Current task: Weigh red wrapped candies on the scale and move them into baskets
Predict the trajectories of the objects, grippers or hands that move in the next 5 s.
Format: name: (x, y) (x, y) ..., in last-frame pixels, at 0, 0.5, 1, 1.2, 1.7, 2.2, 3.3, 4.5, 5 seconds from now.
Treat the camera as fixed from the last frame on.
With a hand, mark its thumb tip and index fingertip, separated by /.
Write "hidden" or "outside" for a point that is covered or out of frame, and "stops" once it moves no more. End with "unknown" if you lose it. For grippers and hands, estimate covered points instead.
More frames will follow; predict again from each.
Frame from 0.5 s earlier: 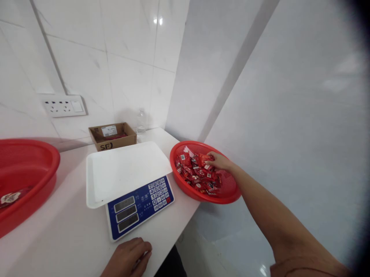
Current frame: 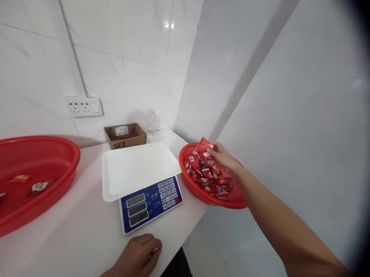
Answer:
large plain red candy packet: (203, 145) (143, 156) (147, 149) (150, 149) (164, 156) (162, 167) (165, 166) stops
small red candy with white lettering: hidden (149, 167) (145, 177) stops
bunch of dark red and orange candies: hidden hidden hidden hidden hidden hidden hidden (160, 161) (149, 167)
right hand: (207, 149)/(207, 146) (150, 160)/(150, 154) (153, 150)/(155, 148) (156, 148)/(157, 149) (166, 148)/(167, 151) (162, 162)/(160, 155) (214, 184)/(211, 179) (162, 149)/(158, 146) (160, 154)/(156, 149)

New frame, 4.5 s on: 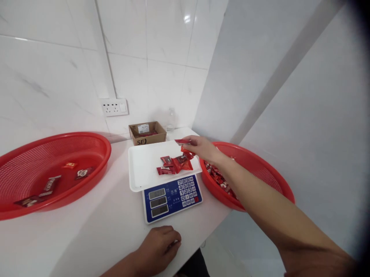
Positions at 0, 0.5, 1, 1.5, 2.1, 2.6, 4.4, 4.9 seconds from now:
bunch of dark red and orange candies: (182, 158) (170, 163) (170, 163) (170, 163) (175, 164) (173, 165) (166, 164) (166, 164)
red candy packet with long white label: (183, 142) (180, 146) (172, 154) (190, 229) (187, 235) (190, 229) (161, 253) (158, 248)
left hand: (177, 242)/(180, 246) (177, 243)/(179, 246) (178, 242)/(181, 245) (153, 193)/(155, 188) (182, 167)/(180, 156) (174, 154)/(177, 152) (160, 247)/(162, 249) unknown
right hand: (183, 146)/(179, 143) (180, 151)/(177, 147) (171, 159)/(168, 154) (189, 233)/(187, 228) (188, 240)/(183, 235) (189, 235)/(185, 229) (231, 187)/(223, 180) (238, 181)/(230, 179)

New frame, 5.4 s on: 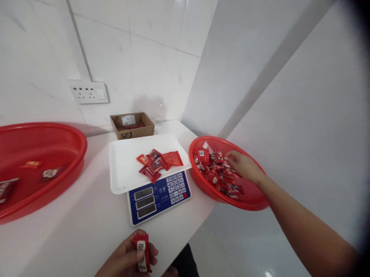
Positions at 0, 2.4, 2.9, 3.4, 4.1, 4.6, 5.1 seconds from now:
small red candy with white lettering: (150, 173) (150, 173) (150, 173) (150, 173) (156, 171) (145, 156) hidden
bunch of dark red and orange candies: (153, 160) (153, 160) (153, 160) (153, 160) (158, 161) (146, 145) (111, 159)
red candy packet with long white label: (142, 252) hidden hidden (151, 257) (155, 255) stops
red plastic basket: hidden (4, 185) (5, 187) outside outside stops
left hand: (147, 247)/(148, 241) outside outside unknown

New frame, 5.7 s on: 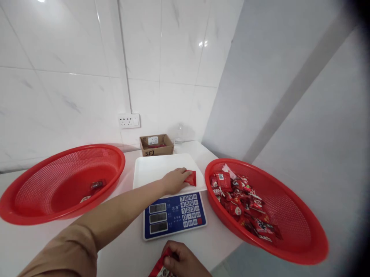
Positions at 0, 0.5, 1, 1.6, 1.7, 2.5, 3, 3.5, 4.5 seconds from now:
large plain red candy packet: (190, 178) (121, 161) (95, 189) stops
red candy packet with long white label: (161, 265) (159, 267) (158, 218) (162, 178) stops
red candy packet with white patch: hidden hidden (164, 236) (179, 186) (190, 183) stops
bunch of red and white candies: hidden hidden hidden hidden hidden hidden (255, 193) (205, 169) (174, 179)
left hand: (188, 183)/(192, 173) (120, 165)/(124, 157) (166, 224)/(167, 215) (136, 188)/(137, 177) (135, 187)/(135, 176) (141, 180)/(141, 170) (140, 182)/(141, 173) (141, 187)/(144, 180) (131, 183)/(136, 176)
right hand: (164, 261)/(166, 264) (164, 260)/(164, 262) (166, 217)/(164, 218) (170, 172)/(171, 170) (170, 172)/(172, 168) unknown

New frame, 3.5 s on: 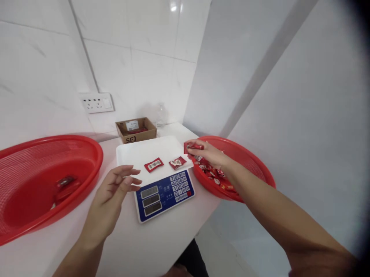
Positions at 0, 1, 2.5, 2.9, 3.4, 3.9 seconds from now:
bunch of red and white candies: (193, 148) (162, 163) stops
small orange-red candy: hidden hidden hidden (226, 176) (199, 150) (165, 168)
left hand: (130, 177)/(131, 168) (116, 175)/(120, 167) unknown
right hand: (187, 150)/(185, 144) (167, 140)/(165, 140) unknown

